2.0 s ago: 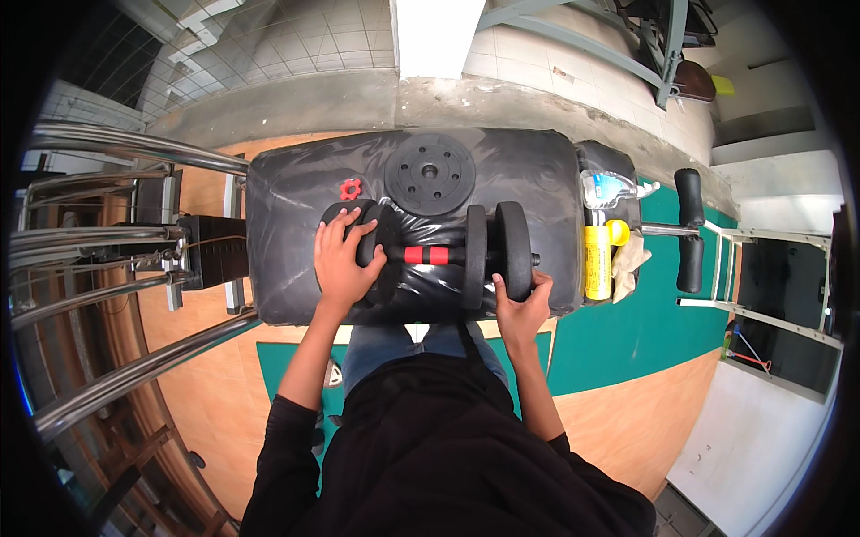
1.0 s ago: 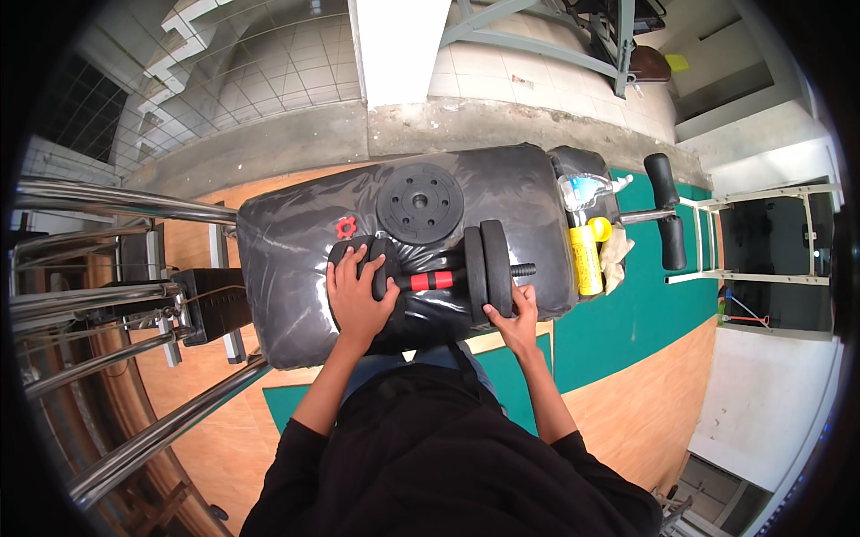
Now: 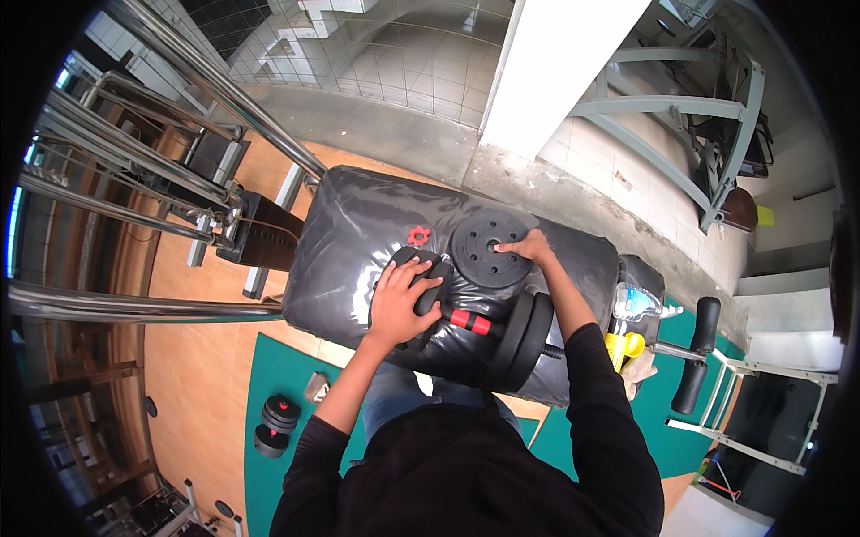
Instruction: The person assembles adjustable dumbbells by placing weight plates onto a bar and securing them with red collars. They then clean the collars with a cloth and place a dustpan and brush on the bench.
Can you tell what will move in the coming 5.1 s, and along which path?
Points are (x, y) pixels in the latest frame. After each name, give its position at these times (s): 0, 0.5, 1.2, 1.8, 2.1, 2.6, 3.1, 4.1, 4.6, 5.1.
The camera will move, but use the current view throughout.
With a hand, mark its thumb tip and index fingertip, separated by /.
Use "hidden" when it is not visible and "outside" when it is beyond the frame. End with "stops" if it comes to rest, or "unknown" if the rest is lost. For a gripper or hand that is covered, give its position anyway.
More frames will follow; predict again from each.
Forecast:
black weight plate: (492, 247) (496, 246) (588, 358) (566, 364) (559, 351) (548, 351) (541, 344) (546, 362) (540, 349) (535, 352)
red star-shaped collar: (418, 236) (418, 236) (418, 236) (418, 236) (418, 236) (418, 236) (418, 236) (422, 230) (594, 307) (553, 356)
right hand: (493, 251)/(527, 235) (510, 241)/(537, 233) (593, 355)/(606, 350) (572, 372)/(576, 367) (562, 358)/(569, 352) (541, 366)/(557, 336) (561, 328)/(551, 330) (425, 247)/(407, 244) (590, 304)/(587, 289) (551, 357)/(555, 342)

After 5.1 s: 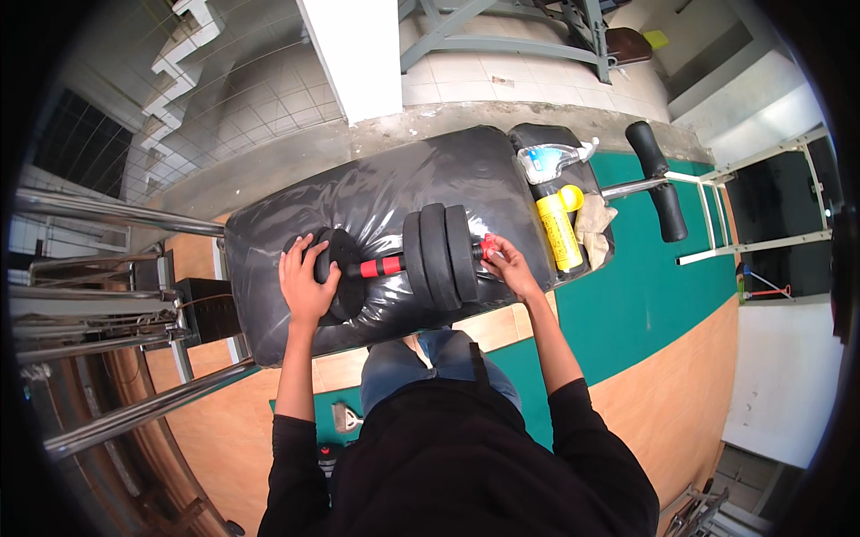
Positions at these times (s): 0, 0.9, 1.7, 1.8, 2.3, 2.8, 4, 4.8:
right hand: (490, 252)/(488, 238) (491, 262)/(485, 246) (485, 225)/(483, 262) (488, 225)/(484, 258) (484, 237)/(480, 245) (492, 240)/(481, 234) (483, 248)/(474, 240) (478, 257)/(473, 240)

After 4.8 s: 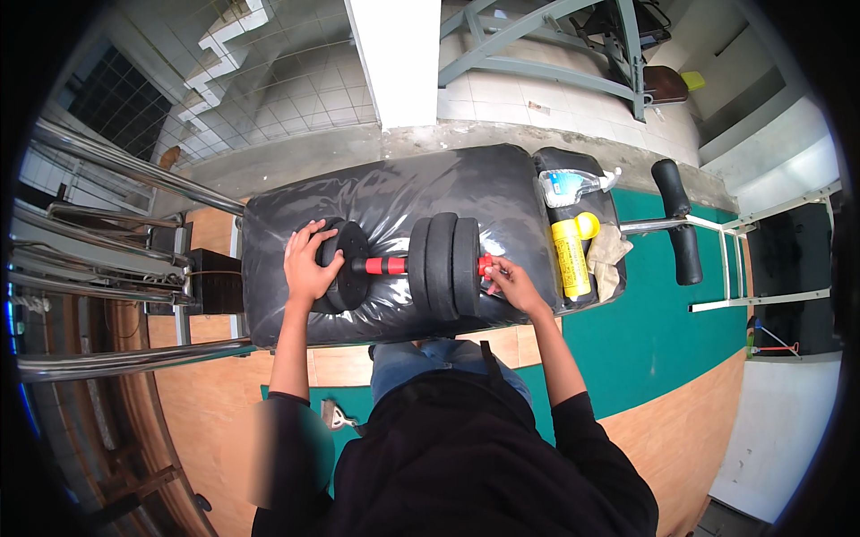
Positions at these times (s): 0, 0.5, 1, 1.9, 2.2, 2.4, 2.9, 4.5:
right hand: (484, 273)/(482, 257) (481, 274)/(481, 259) (486, 271)/(482, 263) (486, 275)/(485, 257) (482, 263)/(481, 267) (485, 254)/(483, 269) (481, 263)/(481, 269) (480, 267)/(482, 266)

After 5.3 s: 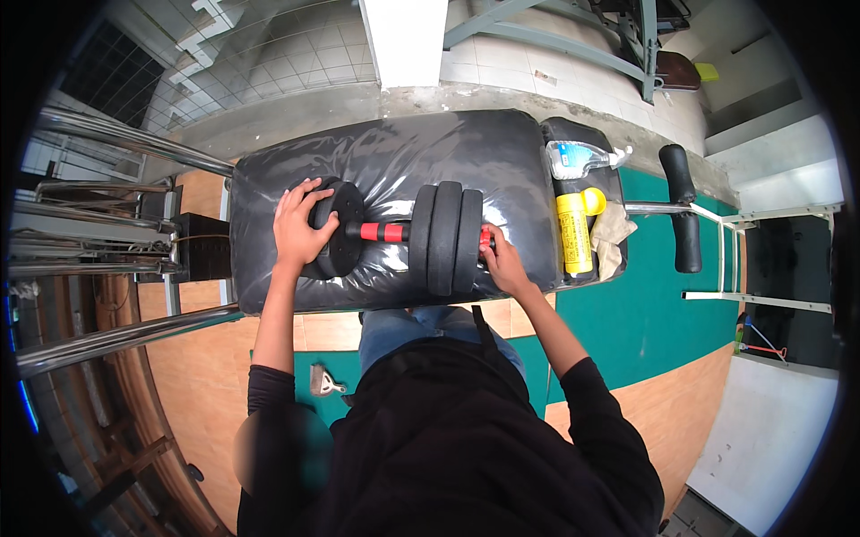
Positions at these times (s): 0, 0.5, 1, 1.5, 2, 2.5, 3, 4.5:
black dumbbell with red handle: (384, 232) (384, 232) (385, 231) (383, 234) (384, 232) (382, 233) (383, 235) (392, 271)
black weight plate: (443, 238) (443, 238) (443, 238) (444, 240) (444, 239) (443, 239) (459, 234) (471, 239)
black weight plate: (468, 240) (468, 242) (467, 242) (468, 242) (467, 242) (466, 241) (481, 236) (492, 234)
left hand: (331, 214)/(329, 193) (332, 215)/(329, 192) (332, 214)/(329, 192) (332, 218)/(323, 191) (332, 218)/(325, 195) (331, 221)/(325, 198) (344, 227)/(335, 200) (351, 319)/(315, 315)
right hand: (479, 246)/(484, 225) (483, 236)/(483, 231) (482, 231)/(480, 243) (475, 250)/(483, 231) (482, 236)/(482, 235) (479, 235)/(479, 241) (384, 260)/(378, 230) (390, 280)/(394, 262)

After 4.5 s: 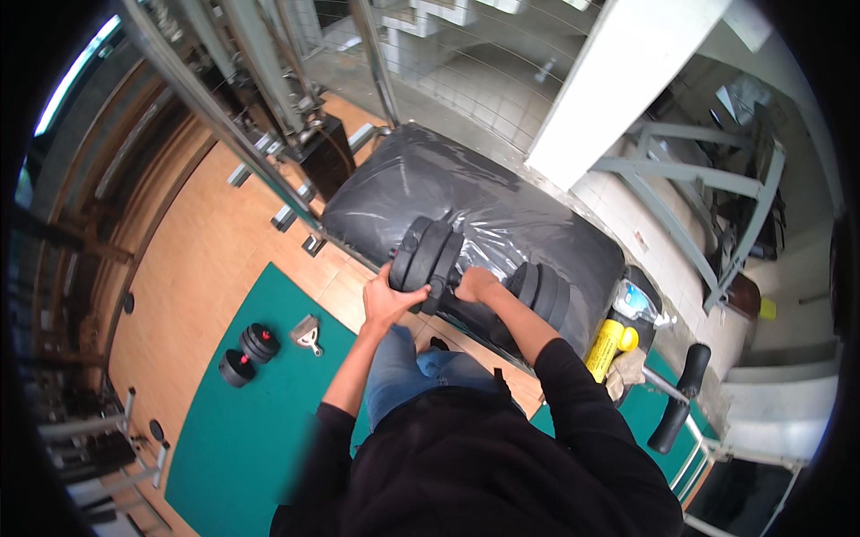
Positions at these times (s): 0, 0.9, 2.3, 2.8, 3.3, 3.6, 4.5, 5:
black dumbbell with red handle: (472, 285) (380, 440) (293, 418) (301, 408) (295, 412) stops
black weight plate: (542, 302) (391, 402) (296, 398) (303, 387) (300, 394) stops
black weight plate: (558, 309) (400, 387) (298, 390) (306, 379) (303, 387) stops
left hand: (426, 289)/(396, 267) (375, 475)/(364, 482) (298, 442)/(288, 448) (307, 431)/(297, 438) (304, 425)/(287, 438) (299, 424)/(280, 433) (341, 472)/(337, 470) (329, 480)/(326, 479)
right hand: (458, 292)/(467, 284) (395, 440)/(394, 424) (305, 417)/(306, 410) (315, 409)/(314, 400) (306, 393)/(298, 367) (312, 399)/(309, 370) (367, 402)/(373, 396) (371, 388)/(377, 380)

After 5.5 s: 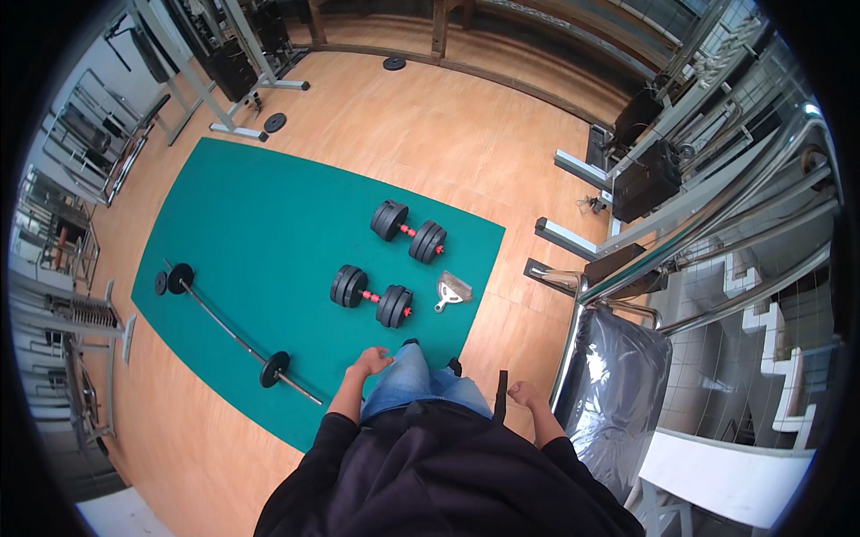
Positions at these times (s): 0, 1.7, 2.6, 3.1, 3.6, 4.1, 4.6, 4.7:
black dumbbell with red handle: (407, 231) (408, 237) (434, 282) (447, 271) (452, 286) (493, 391) (597, 475) (606, 474)
left hand: (394, 361)/(384, 352) (402, 226)/(405, 236) (425, 281)/(426, 286) (436, 267)/(436, 275) (454, 267)/(448, 273) (506, 360)/(497, 364) (593, 447)/(589, 447) (603, 449)/(600, 449)
right hand: (506, 390)/(510, 394) (437, 232)/(448, 246) (483, 287)/(481, 292) (504, 287)/(495, 288) (494, 355)/(490, 350) (495, 456)/(511, 441) (565, 529)/(579, 520) (576, 528)/(587, 519)

